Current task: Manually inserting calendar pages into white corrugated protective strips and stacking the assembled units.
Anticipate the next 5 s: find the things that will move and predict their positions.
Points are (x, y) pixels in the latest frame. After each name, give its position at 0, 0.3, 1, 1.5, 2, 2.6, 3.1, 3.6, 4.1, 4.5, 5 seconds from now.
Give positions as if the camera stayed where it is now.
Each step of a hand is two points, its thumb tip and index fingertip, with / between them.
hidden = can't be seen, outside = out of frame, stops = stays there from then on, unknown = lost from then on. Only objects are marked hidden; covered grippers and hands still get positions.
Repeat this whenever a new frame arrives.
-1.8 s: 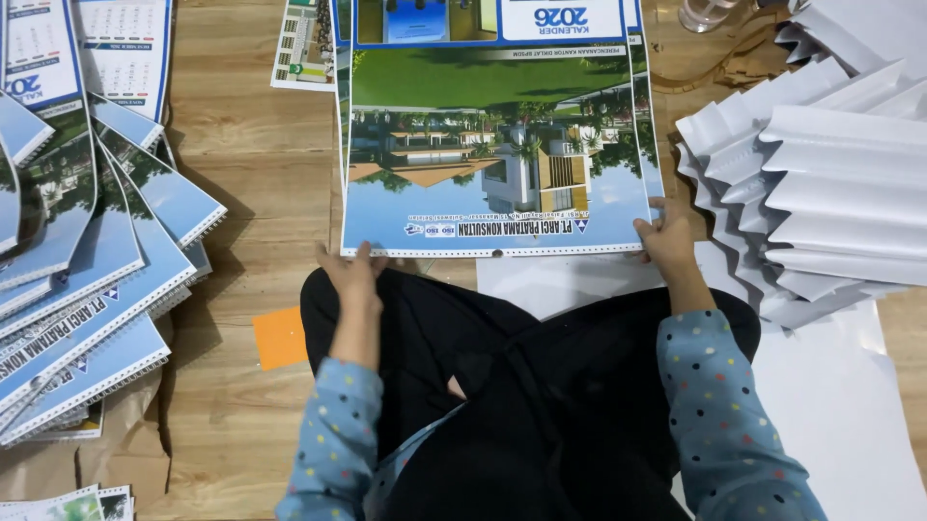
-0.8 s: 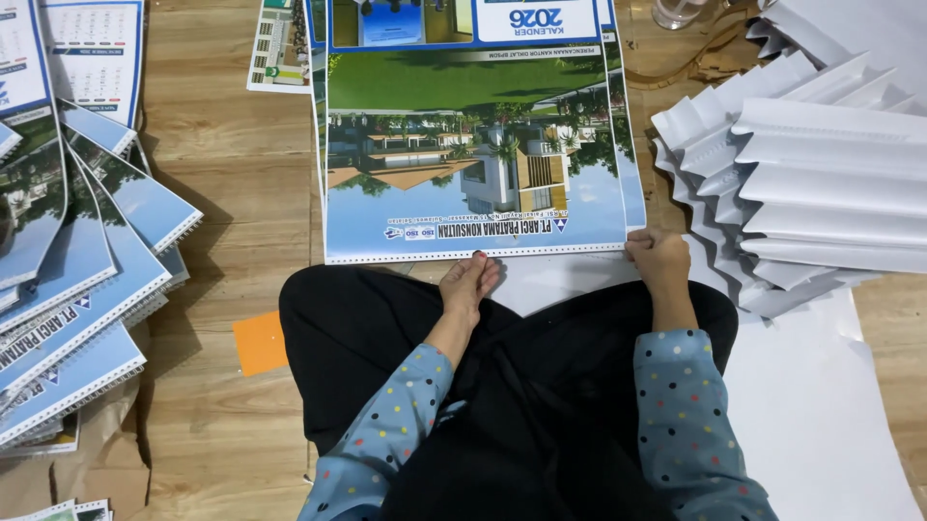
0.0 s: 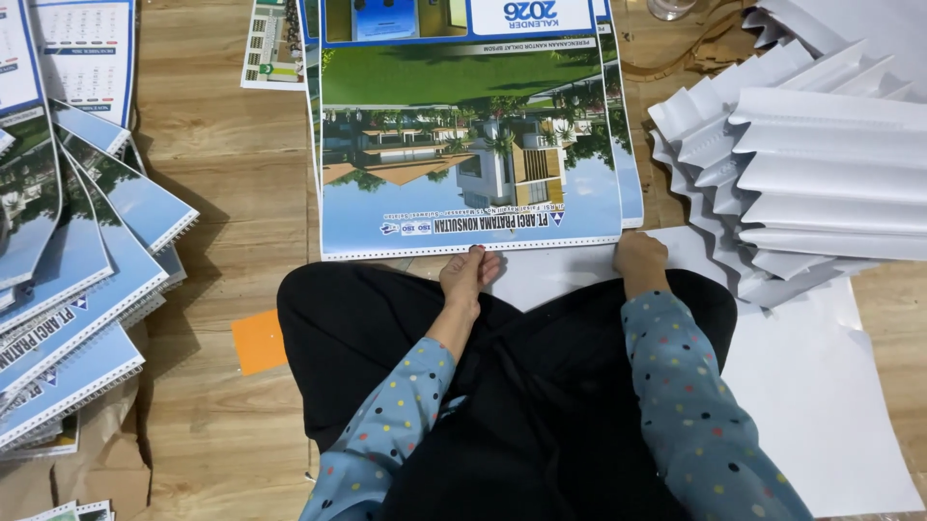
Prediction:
white wire binding strip: hidden hidden (531, 285) (513, 280) (539, 281) (544, 269) (548, 263) (551, 254) (551, 249) stops
left hand: (483, 247)/(485, 254) (477, 247)/(479, 253) (537, 281)/(534, 268) (513, 275)/(508, 270) (509, 285)/(517, 299) (503, 272)/(502, 270) (508, 256)/(508, 259) (509, 250)/(510, 253) (508, 248)/(507, 256) (509, 245)/(505, 257) (509, 245)/(500, 255)
right hand: (628, 255)/(628, 253) (645, 241)/(643, 248) (573, 275)/(561, 266) (530, 295)/(550, 284) (555, 269)/(548, 264) (558, 270)/(551, 265) (567, 260)/(559, 259) (574, 246)/(563, 255) (571, 239)/(564, 254) (570, 239)/(562, 253) (575, 237)/(572, 253)

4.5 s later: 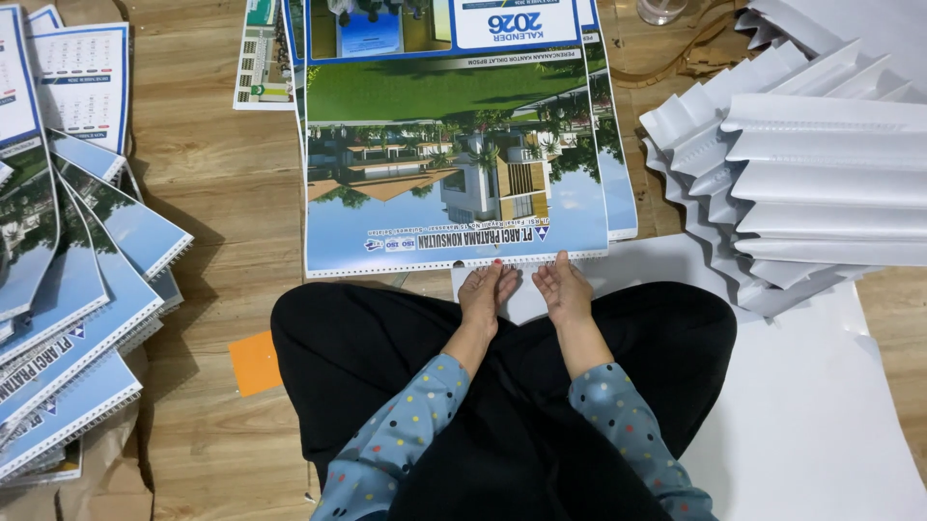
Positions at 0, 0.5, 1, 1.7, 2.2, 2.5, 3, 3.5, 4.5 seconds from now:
2026 wall calendar: (449, 97) (447, 96) (449, 95) (449, 96) (449, 94) (449, 95) (448, 94) (447, 96) (488, 76)
white wire binding strip: (542, 259) (540, 259) (542, 260) (543, 260) (542, 259) (543, 259) (541, 258) (540, 257) (622, 219)
left hand: (501, 259)/(498, 271) (501, 258)/(493, 269) (494, 258)/(489, 272) (503, 263)/(490, 272) (492, 254)/(483, 271) (487, 257)/(478, 276) (489, 259)/(480, 274) (487, 259)/(476, 271) (466, 257)/(470, 262)
right hand: (562, 251)/(555, 265) (568, 249)/(565, 265) (577, 255)/(573, 265) (537, 255)/(547, 262) (551, 252)/(547, 266) (583, 252)/(571, 256) (595, 250)/(582, 257) (586, 245)/(578, 259) (774, 158)/(803, 138)

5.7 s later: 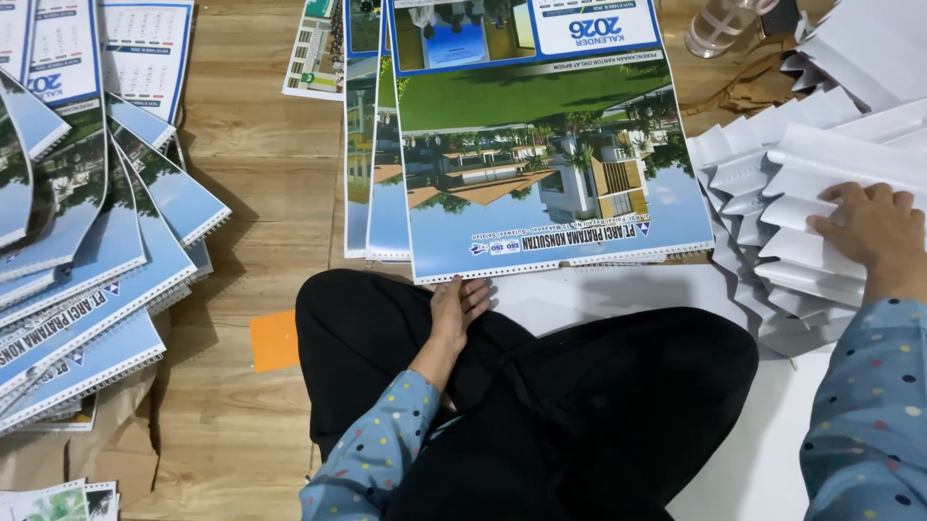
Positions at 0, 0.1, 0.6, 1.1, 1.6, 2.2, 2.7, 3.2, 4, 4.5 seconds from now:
white wire binding strip: hidden hidden hidden hidden hidden hidden (563, 295) (485, 308) (497, 290) (496, 287)
left hand: (456, 276)/(462, 280) (459, 276)/(464, 282) (467, 278)/(477, 280) (514, 345)/(499, 348) (522, 352)/(513, 336) (524, 328)/(522, 327) (496, 282)/(521, 263) (500, 307)/(497, 296) (483, 287)/(483, 288) (472, 284)/(474, 287)
right hand: (807, 217)/(830, 194) (804, 218)/(829, 197) (810, 227)/(823, 204) (817, 230)/(827, 205) (793, 180)/(815, 159) (803, 182)/(821, 162) (626, 266)/(609, 251) (560, 298)/(555, 300) (533, 283)/(528, 283) (528, 287)/(521, 282)

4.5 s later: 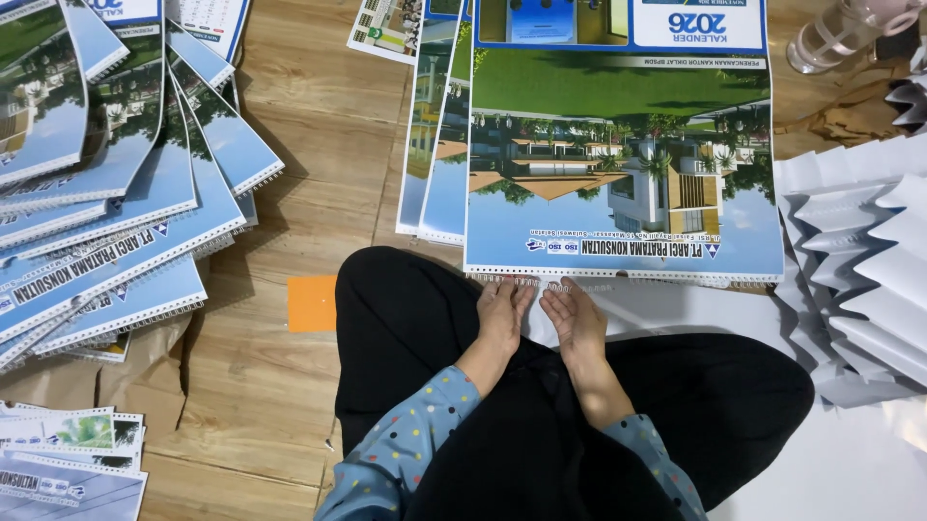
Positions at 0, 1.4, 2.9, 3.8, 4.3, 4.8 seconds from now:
2026 wall calendar: (620, 95) (617, 98) (620, 98) (609, 94) (586, 101) outside
white wire binding strip: (708, 278) (705, 279) (704, 280) (684, 288) hidden hidden
white wire binding strip: (536, 282) (533, 276) (532, 275) (508, 275) (484, 254) (319, 229)
left hand: (511, 275)/(512, 277) (509, 271)/(512, 276) (505, 272)/(501, 282) (519, 257)/(517, 270) (492, 239)/(489, 228) (292, 197)/(287, 189)
right hand: (572, 288)/(563, 281) (574, 283)/(562, 284) (585, 274)/(582, 284) (648, 284)/(622, 284) (668, 288)/(693, 275) (538, 200)/(543, 206)

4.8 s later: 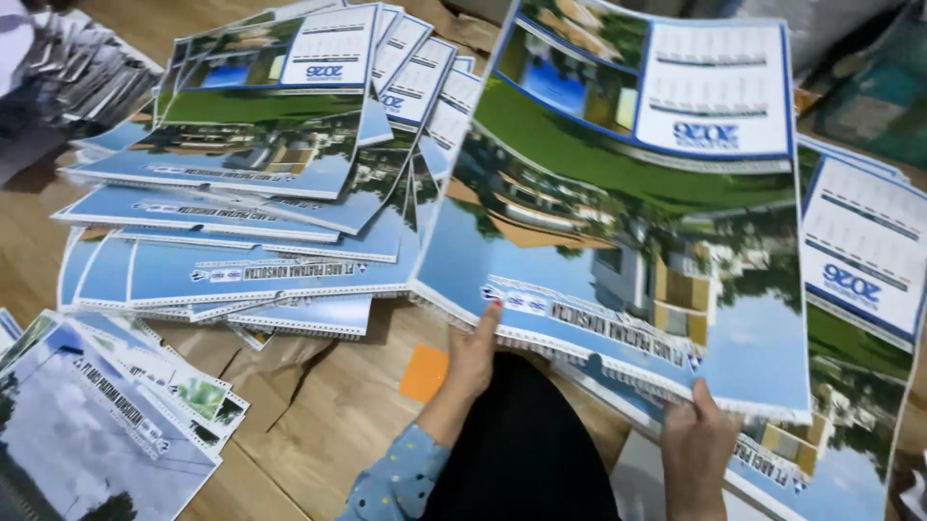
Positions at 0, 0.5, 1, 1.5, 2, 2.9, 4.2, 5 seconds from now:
2026 wall calendar: (630, 195) (241, 88) (275, 28) outside (629, 262) stops
2026 wall calendar: (847, 340) (847, 340) (847, 340) (847, 340) (847, 340) (792, 324) (778, 312) (778, 315)
white wire binding strip: (485, 333) (234, 220) (190, 162) hidden hidden hidden hidden hidden
left hand: (494, 307)/(479, 293) (266, 209)/(236, 232) (235, 161)/(198, 179) (186, 105)/(183, 128) (366, 151)/(356, 143) (611, 412)/(636, 392) (592, 363)/(571, 334) (573, 341)/(574, 333)
right hand: (684, 392)/(688, 400) (473, 386)/(475, 346) (480, 394)/(468, 377) (481, 391)/(470, 380) (479, 390)/(467, 385) (726, 513)/(722, 496) outside outside

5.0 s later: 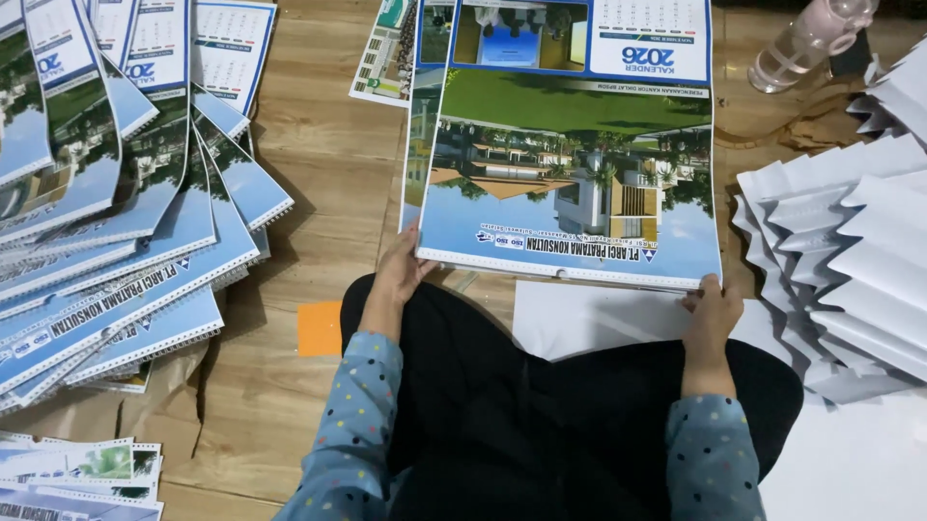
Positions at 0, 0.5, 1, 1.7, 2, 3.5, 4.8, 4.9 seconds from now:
2026 wall calendar: (574, 113) (567, 116) (551, 119) (548, 121) (552, 119) (551, 118) (553, 117) (557, 126)
left hand: (416, 227)/(422, 219) (594, 281)/(598, 257) (690, 266)/(702, 235) (651, 210)/(660, 202) (691, 247)/(697, 234) (686, 245)/(695, 238) (488, 268)/(499, 271) (489, 280)/(493, 278)
right hand: (706, 279)/(722, 277) (754, 264)/(742, 248) (720, 253)/(723, 240) (713, 279)/(724, 259) (714, 256)/(745, 240) (716, 254)/(705, 242) (667, 279)/(680, 251) (670, 286)/(687, 257)

